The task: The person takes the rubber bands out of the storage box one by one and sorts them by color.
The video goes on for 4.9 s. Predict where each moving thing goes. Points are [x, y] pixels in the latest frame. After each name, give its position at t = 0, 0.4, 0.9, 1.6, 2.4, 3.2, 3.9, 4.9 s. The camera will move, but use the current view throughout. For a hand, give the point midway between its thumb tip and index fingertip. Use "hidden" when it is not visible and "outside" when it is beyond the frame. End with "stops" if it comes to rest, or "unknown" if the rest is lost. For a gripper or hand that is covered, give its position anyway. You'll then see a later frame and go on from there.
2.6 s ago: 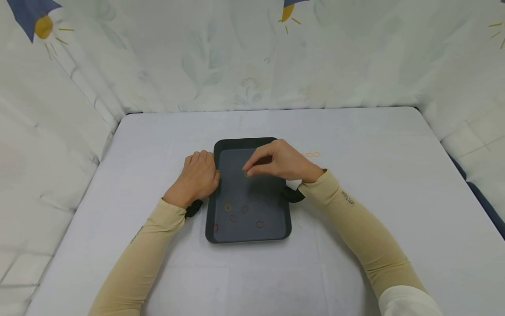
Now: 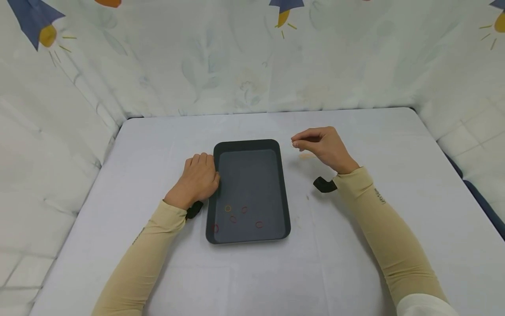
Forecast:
yellow rubber band: [294, 144] [299, 143] [308, 142] [313, 144] [317, 147] [320, 153] stops
right hand: [286, 142] [292, 139] [301, 139] [307, 140] [310, 143] [315, 148] [314, 152] [313, 147]

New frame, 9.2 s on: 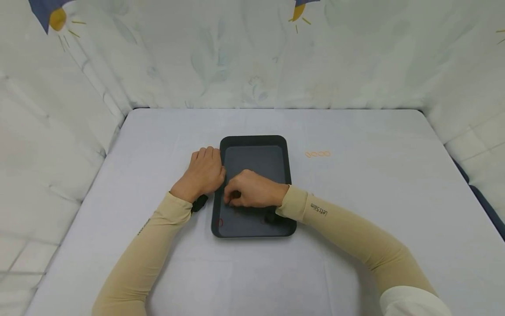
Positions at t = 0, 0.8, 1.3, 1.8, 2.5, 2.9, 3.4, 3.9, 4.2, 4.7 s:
yellow rubber band: [229, 204] [230, 203] [232, 197] [238, 187] [253, 169] [266, 160] [282, 157] [295, 149] [307, 144] [323, 138]
right hand: [219, 206] [220, 204] [223, 197] [229, 186] [244, 166] [259, 157] [274, 152] [288, 146] [299, 140] [317, 135]

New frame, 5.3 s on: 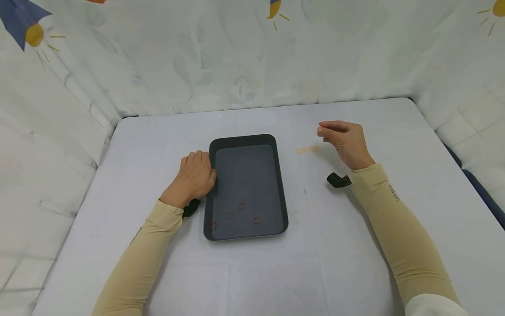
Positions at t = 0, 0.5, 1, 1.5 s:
yellow rubber band: [320, 133] [322, 138] [322, 142] [322, 147]
right hand: [313, 127] [316, 131] [318, 136] [317, 141]

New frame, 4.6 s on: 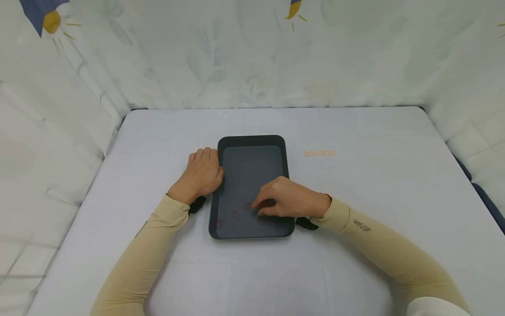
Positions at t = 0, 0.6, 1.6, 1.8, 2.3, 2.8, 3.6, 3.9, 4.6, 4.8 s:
red rubber band: [262, 221] [262, 221] [260, 223] [260, 222] [258, 221] [257, 220] [257, 217] [257, 208] [278, 173] [286, 163]
right hand: [248, 215] [246, 222] [252, 228] [252, 227] [250, 226] [250, 224] [250, 219] [250, 209] [272, 173] [279, 163]

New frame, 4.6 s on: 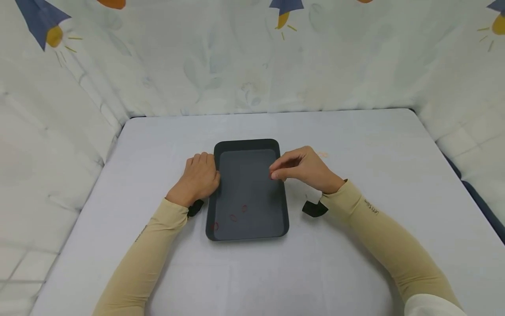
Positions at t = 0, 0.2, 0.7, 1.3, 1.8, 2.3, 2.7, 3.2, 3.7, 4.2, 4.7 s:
red rubber band: [271, 174] [279, 165] [288, 151] [300, 148] [305, 145] [307, 148] [304, 152] [300, 160] [299, 163] stops
right hand: [265, 174] [272, 164] [284, 148] [295, 144] [300, 140] [302, 143] [299, 147] [294, 157] [292, 161] [292, 160] [292, 154]

